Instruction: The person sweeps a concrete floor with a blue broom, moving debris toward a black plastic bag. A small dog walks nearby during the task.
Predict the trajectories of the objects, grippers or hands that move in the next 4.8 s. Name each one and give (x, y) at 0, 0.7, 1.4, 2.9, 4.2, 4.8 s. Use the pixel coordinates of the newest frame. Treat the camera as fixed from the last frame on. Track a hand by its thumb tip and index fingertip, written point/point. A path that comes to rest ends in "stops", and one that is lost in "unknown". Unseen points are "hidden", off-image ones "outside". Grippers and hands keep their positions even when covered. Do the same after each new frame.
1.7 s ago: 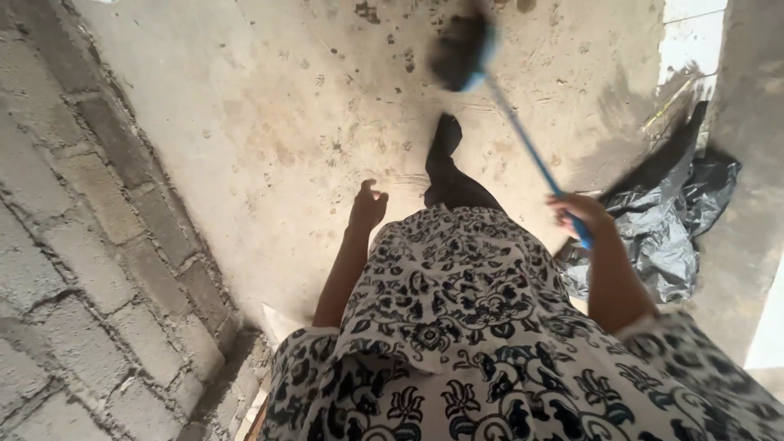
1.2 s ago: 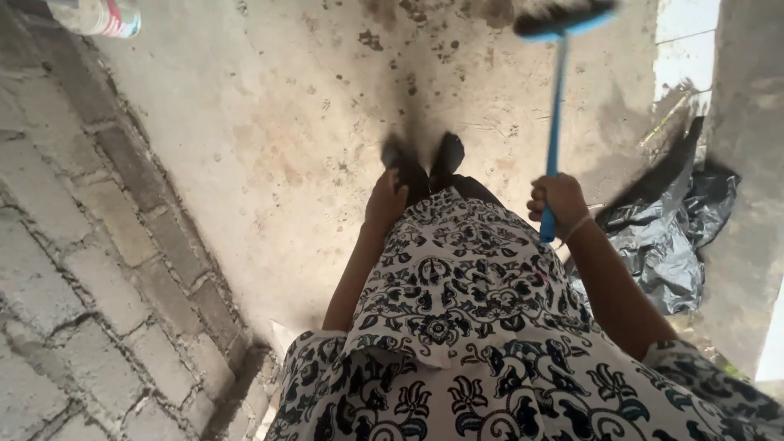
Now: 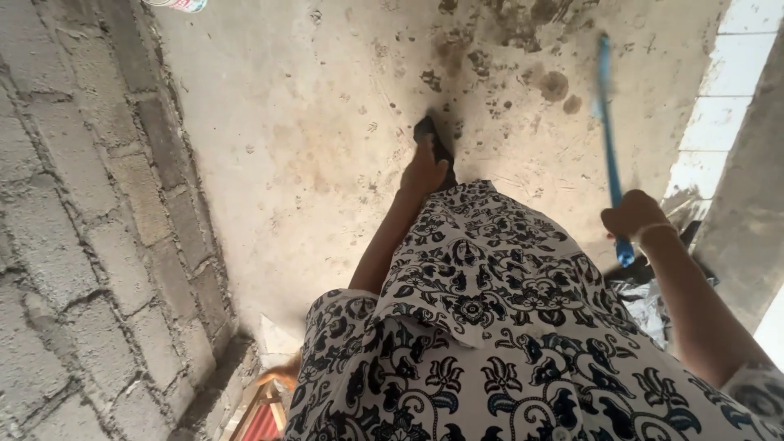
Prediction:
blue broom with black bristles: (608, 132) (357, 85) (570, 40) outside outside outside
left hand: (446, 162)/(429, 137) (418, 130)/(403, 96) (465, 100)/(456, 70) outside outside outside
right hand: (608, 221)/(612, 223) (410, 127)/(419, 126) (546, 120)/(556, 124) outside outside outside

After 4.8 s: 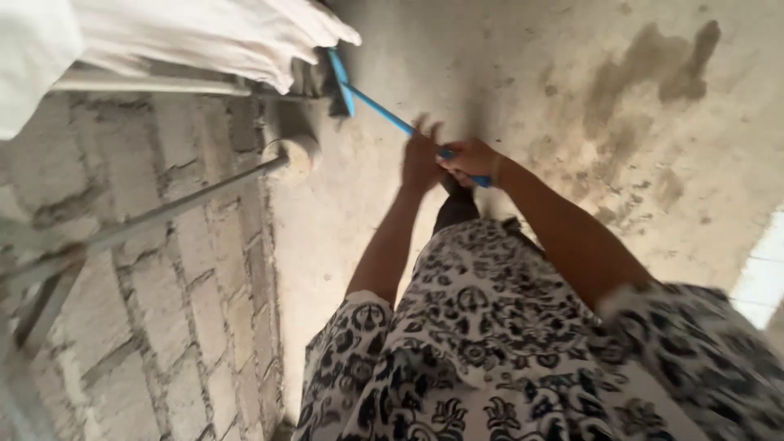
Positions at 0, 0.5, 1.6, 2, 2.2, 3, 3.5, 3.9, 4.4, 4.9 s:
blue broom with black bristles: (386, 114) (558, 126) (519, 5) outside outside outside outside outside outside outside
left hand: (449, 162)/(449, 135) (458, 179)/(447, 151) (539, 90)/(545, 81) (620, 22)/(639, 15) outside outside outside outside (702, 15)/(706, 22) outside
right hand: (445, 164)/(445, 163) (597, 185)/(601, 198) (534, 79)/(537, 84) outside/(601, 1) outside outside outside outside outside outside

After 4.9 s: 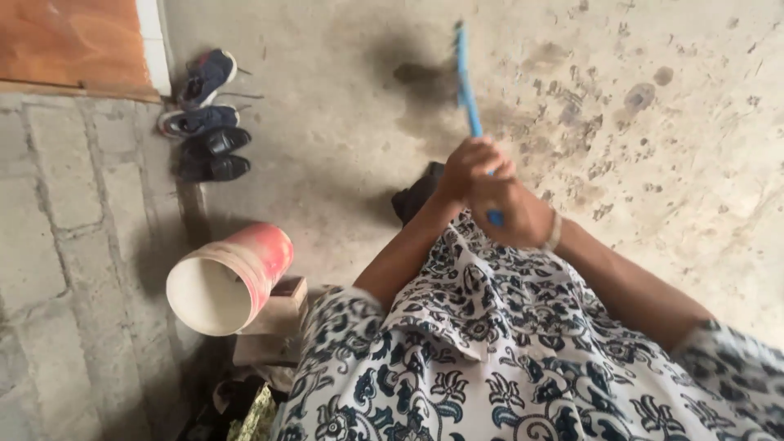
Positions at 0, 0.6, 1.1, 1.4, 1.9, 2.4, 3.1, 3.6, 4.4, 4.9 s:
blue broom with black bristles: (472, 113) (510, 117) (463, 20) (362, 53) outside outside outside outside outside outside
left hand: (512, 171)/(496, 173) (508, 160)/(507, 154) (515, 103)/(511, 97) (435, 111)/(435, 109) (504, 74)/(523, 35) outside outside outside outside outside
right hand: (475, 214)/(483, 220) (479, 186)/(490, 185) (469, 130)/(494, 142) (435, 102)/(436, 108) (498, 55)/(508, 53) outside outside outside outside outside

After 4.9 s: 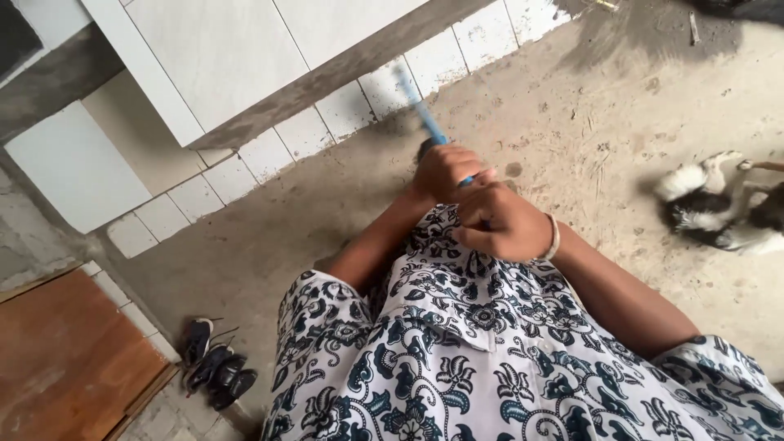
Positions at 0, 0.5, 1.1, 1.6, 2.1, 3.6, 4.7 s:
blue broom with black bristles: (432, 127) (467, 96) (514, 83) (534, 78) outside (737, 74) outside
left hand: (485, 176)/(468, 178) (498, 132)/(493, 130) (584, 132)/(561, 133) (586, 98)/(579, 98) (723, 53)/(719, 50) (570, 257)/(560, 260) (662, 221)/(656, 229)
right hand: (456, 229)/(485, 242) (470, 165)/(490, 170) (600, 150)/(646, 163) (607, 104)/(626, 107) (710, 106)/(733, 116) (781, 123)/(779, 132) outside

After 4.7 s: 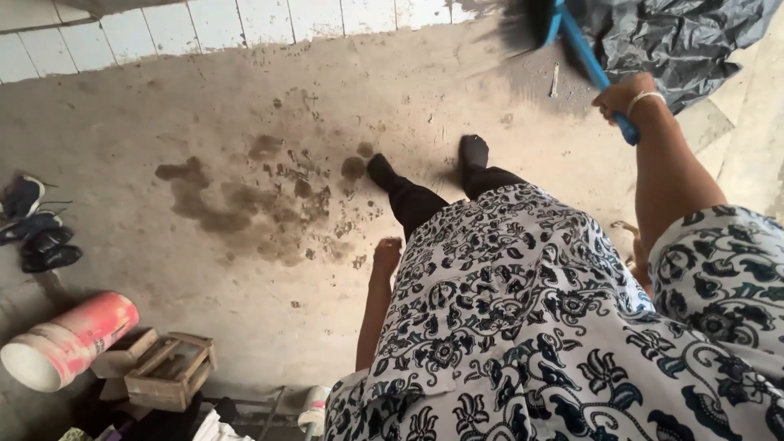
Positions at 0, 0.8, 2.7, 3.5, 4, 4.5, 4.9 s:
blue broom with black bristles: (582, 51) (411, 92) (544, 48) (545, 52) (605, 44) (520, 47) (596, 57)
left hand: (399, 238)/(399, 245) (407, 230)/(408, 229) unknown
right hand: (594, 106)/(602, 113) (439, 137)/(458, 144) (571, 94)/(575, 103) (576, 101)/(587, 109) (609, 137)/(620, 146) (559, 87)/(561, 93) (585, 124)/(587, 131)

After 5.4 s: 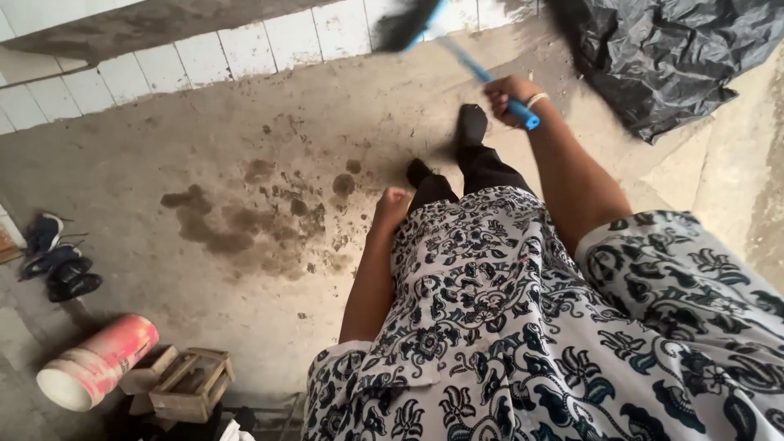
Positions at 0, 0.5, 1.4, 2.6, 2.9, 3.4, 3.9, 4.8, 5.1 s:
blue broom with black bristles: (463, 58) (518, 105) (495, 74) (526, 128) (453, 186) (550, 135) (516, 170) (621, 138) (524, 186)
left hand: (410, 196)/(405, 196) (393, 243)/(386, 244) (388, 270)/(384, 273) (383, 264)/(381, 268) (392, 246)/(382, 240) (418, 257)/(408, 253) (437, 261)/(430, 262) (466, 272)/(458, 273) (468, 258)/(462, 258)
right hand: (488, 90)/(494, 92) (507, 151)/(516, 155) (450, 130)/(455, 129) (545, 192)/(551, 189) (496, 242)/(504, 238) (582, 184)/(592, 181) (555, 227)/(560, 234) (627, 189)/(627, 191) (567, 225)/(567, 230)

